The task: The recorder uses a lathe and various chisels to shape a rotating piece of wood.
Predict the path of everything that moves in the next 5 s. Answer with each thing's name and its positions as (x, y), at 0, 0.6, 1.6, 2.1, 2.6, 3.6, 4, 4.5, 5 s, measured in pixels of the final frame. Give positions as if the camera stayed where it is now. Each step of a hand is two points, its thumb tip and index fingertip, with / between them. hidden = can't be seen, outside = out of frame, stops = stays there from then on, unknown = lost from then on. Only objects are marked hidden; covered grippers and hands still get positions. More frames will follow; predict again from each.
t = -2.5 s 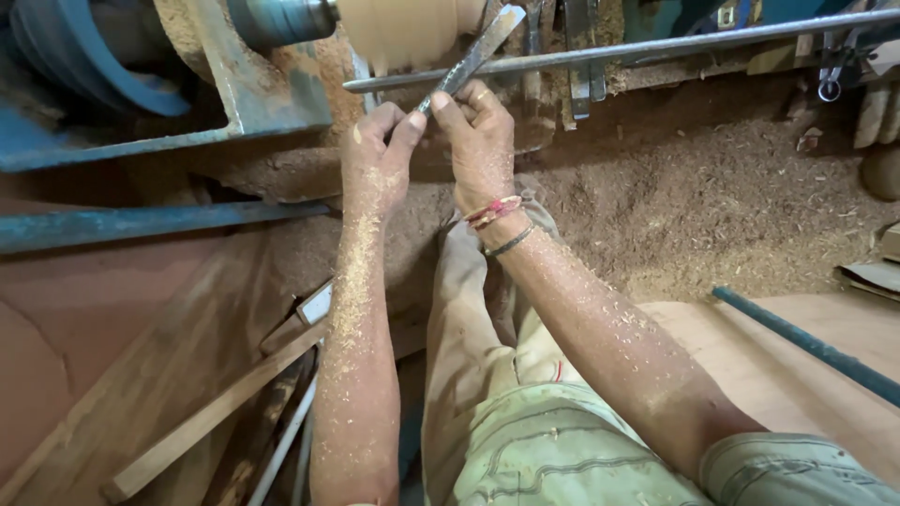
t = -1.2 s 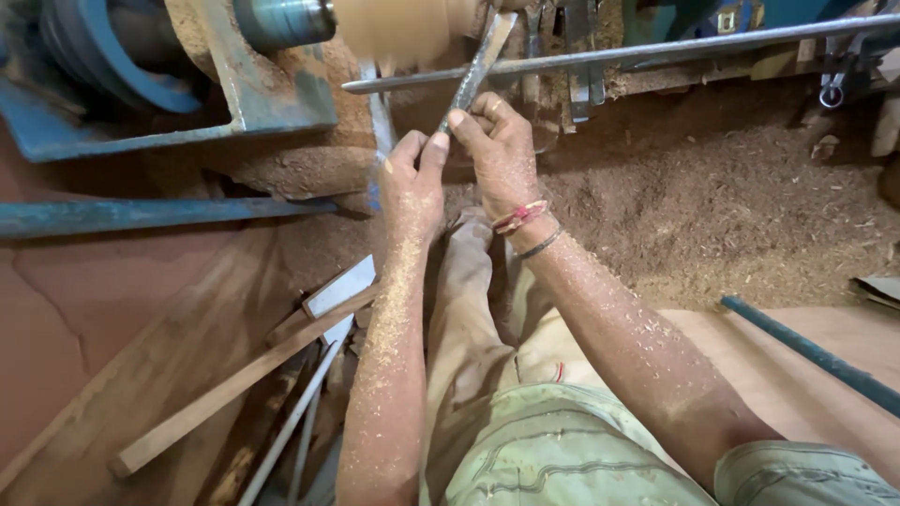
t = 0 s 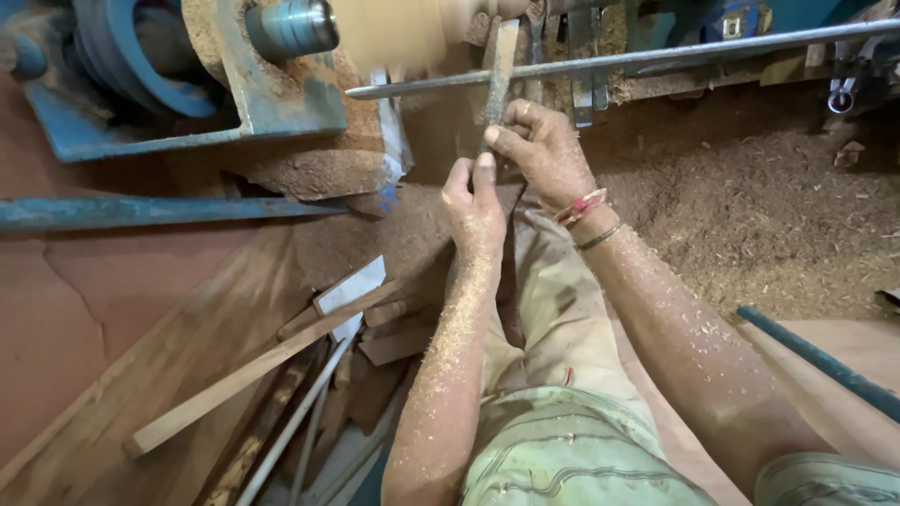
wide flat steel chisel: (498, 87) (540, 103) (599, 80) (587, 83) (569, 82) (559, 100) (561, 95) (550, 73) (545, 83)
left hand: (485, 155)/(487, 176) (527, 160)/(523, 170) (578, 65)/(608, 97) (574, 64)/(597, 96) (567, 70)/(575, 94) (562, 85)/(558, 113) (560, 103)/(557, 111) (540, 80)/(533, 103) (539, 86)/(531, 112)
right hand: (489, 131)/(497, 138) (532, 143)/(533, 145) (630, 113)/(619, 76) (612, 125)/(604, 83) (584, 145)/(591, 99) (544, 166)/(575, 116) (541, 163)/(579, 104) (484, 158)/(546, 99) (487, 158)/(555, 100)

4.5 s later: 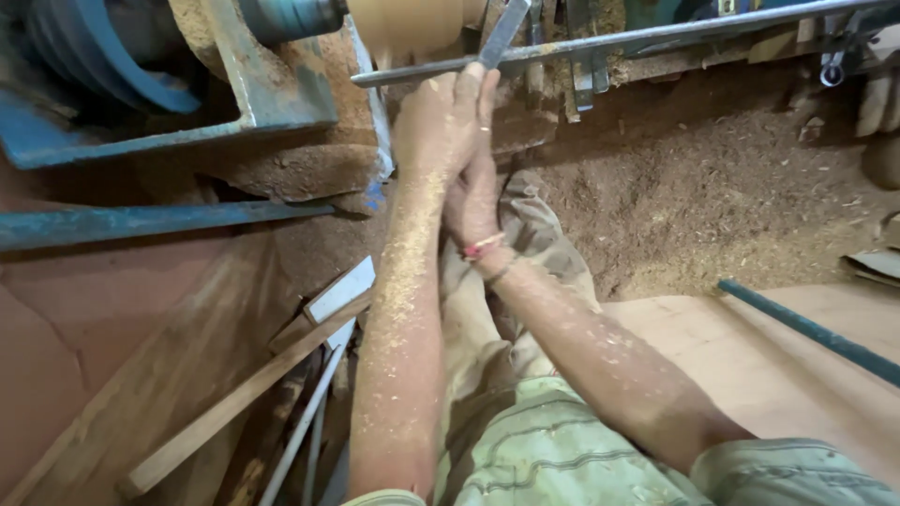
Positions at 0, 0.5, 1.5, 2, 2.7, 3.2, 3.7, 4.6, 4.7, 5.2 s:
wide flat steel chisel: (487, 59) (482, 70) (466, 63) (457, 65) (450, 71) (449, 72) (476, 79) (559, 50) (560, 42) (572, 33)
left hand: (476, 67)/(475, 92) (475, 73)/(473, 101) (461, 69)/(464, 94) (453, 71)/(460, 88) (450, 72)/(461, 92) (449, 73)/(461, 87) (471, 67)/(486, 79) (554, 43)/(570, 55) (555, 35)/(576, 47) (555, 26)/(589, 42)
right hand: (425, 153)/(484, 87) (428, 152)/(495, 88) (433, 149)/(484, 74) (449, 161)/(471, 69) (445, 162)/(464, 66) (457, 160)/(468, 64) (486, 153)/(485, 53) (585, 91)/(578, 38) (591, 84)/(580, 33) (607, 67)/(588, 18)

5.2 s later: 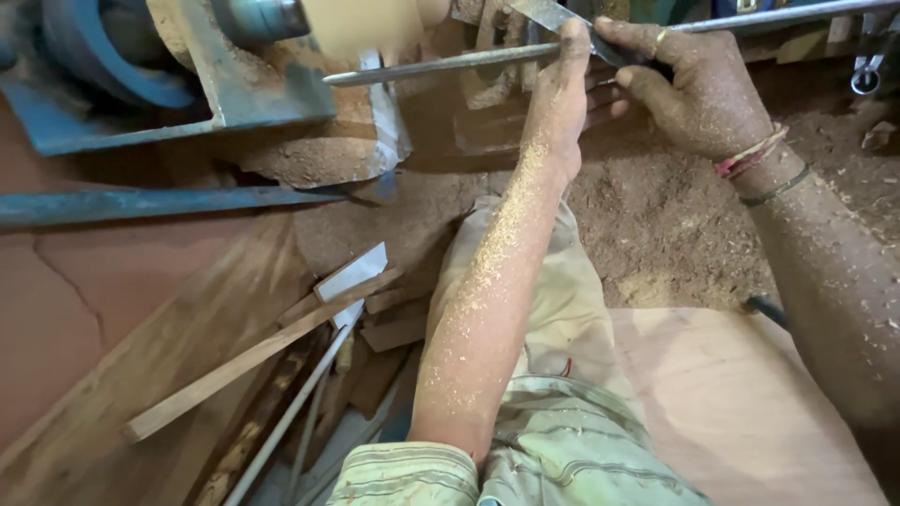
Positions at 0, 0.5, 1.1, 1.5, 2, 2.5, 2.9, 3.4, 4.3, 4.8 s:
wide flat steel chisel: (588, 39) (577, 66) (585, 53) (573, 63) (554, 60) (546, 57) (534, 58) (527, 60) (540, 78) (526, 59)
left hand: (571, 32)/(608, 47) (573, 47)/(596, 67) (565, 33)/(614, 63) (565, 42)/(596, 66) (555, 43)/(573, 71) (548, 46)/(565, 85) (536, 52)/(552, 84) (528, 53)/(532, 99) (543, 78)/(528, 101) (521, 53)/(521, 86)
right hand: (622, 74)/(602, 25) (614, 109)/(599, 52) (617, 83)/(598, 37) (601, 109)/(591, 58) (577, 120)/(574, 66) (556, 128)/(563, 73) (536, 134)/(551, 78) (508, 139)/(535, 86) (515, 145)/(552, 89) (467, 139)/(537, 73)

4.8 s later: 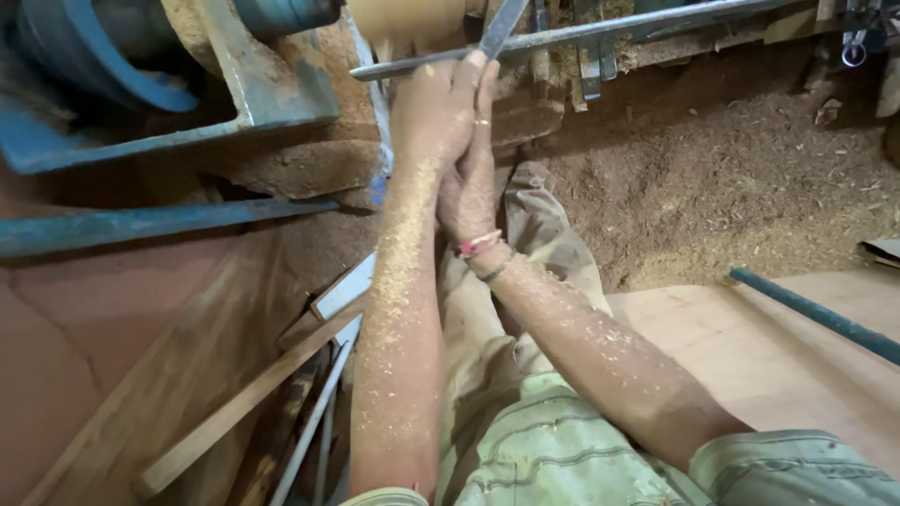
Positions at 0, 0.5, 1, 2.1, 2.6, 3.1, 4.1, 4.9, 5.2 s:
wide flat steel chisel: (482, 59) (472, 64) (466, 69) (464, 61) (458, 65) (455, 67) outside hidden hidden
narrow flat steel chisel: hidden hidden hidden hidden hidden hidden (586, 123) (526, 67) (485, 22)
left hand: (477, 54)/(480, 87) (466, 60)/(469, 102) (460, 69)/(466, 95) (460, 68)/(465, 90) (454, 67)/(460, 93) (453, 65)/(464, 95) outside (483, 48)/(488, 37) (468, 18)/(504, 32)
right hand: (426, 143)/(494, 74) (424, 143)/(479, 83) (437, 153)/(482, 83) (447, 155)/(483, 73) (452, 161)/(477, 69) (461, 168)/(481, 76) (587, 185)/(594, 148) (560, 123)/(559, 69) (527, 73)/(507, 20)

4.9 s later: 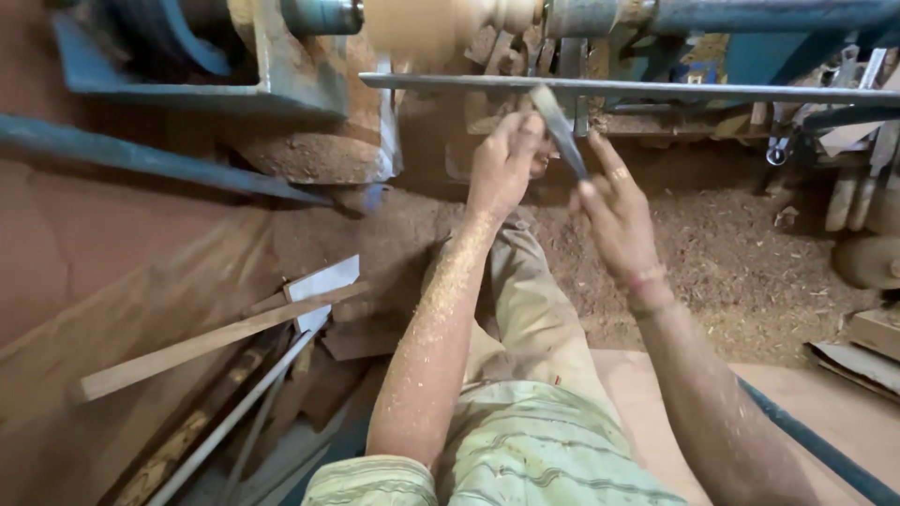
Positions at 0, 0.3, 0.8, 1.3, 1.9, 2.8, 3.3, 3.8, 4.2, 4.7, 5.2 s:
narrow flat steel chisel: (565, 141) (537, 98) (533, 94) (527, 102) (530, 102) (539, 103) (564, 96) (547, 100) (539, 134) (538, 135) (528, 127)
left hand: (534, 118)/(536, 111) (524, 92)/(548, 109) (519, 77)/(553, 108) (519, 78)/(538, 119) (523, 79)/(535, 122) (531, 82)/(542, 128) (542, 81)/(577, 111) (541, 79)/(559, 111) (543, 133)/(557, 147) (539, 126)/(555, 139) (533, 120)/(544, 129)
right hand: (587, 191)/(592, 148) (566, 145)/(557, 101) (556, 139)/(549, 98) (538, 154)/(539, 109) (529, 155)/(539, 109) (546, 156)/(555, 112) (583, 136)/(576, 94) (550, 156)/(563, 110) (548, 183)/(558, 140) (538, 192)/(551, 143) (520, 184)/(545, 136)

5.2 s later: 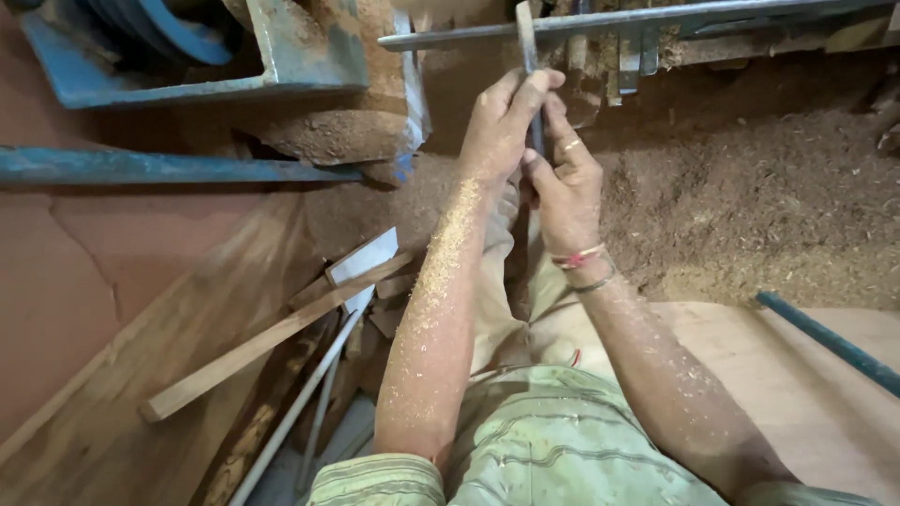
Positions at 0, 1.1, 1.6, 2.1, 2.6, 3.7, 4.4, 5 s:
narrow flat steel chisel: (533, 84) (529, 70) (528, 70) (525, 73) (604, 162) (690, 265) (853, 210) (669, 224)
left hand: (538, 77)/(554, 83) (530, 63)/(536, 90) (530, 60)/(541, 82) (523, 53)/(540, 73) (593, 145)/(599, 167) outside outside outside
right hand: (527, 154)/(554, 94) (520, 154)/(546, 91) (537, 149)/(550, 83) (549, 145)/(549, 74) (619, 218)/(627, 175) (695, 304)/(696, 298) (825, 243)/(825, 241) (691, 250)/(689, 240)

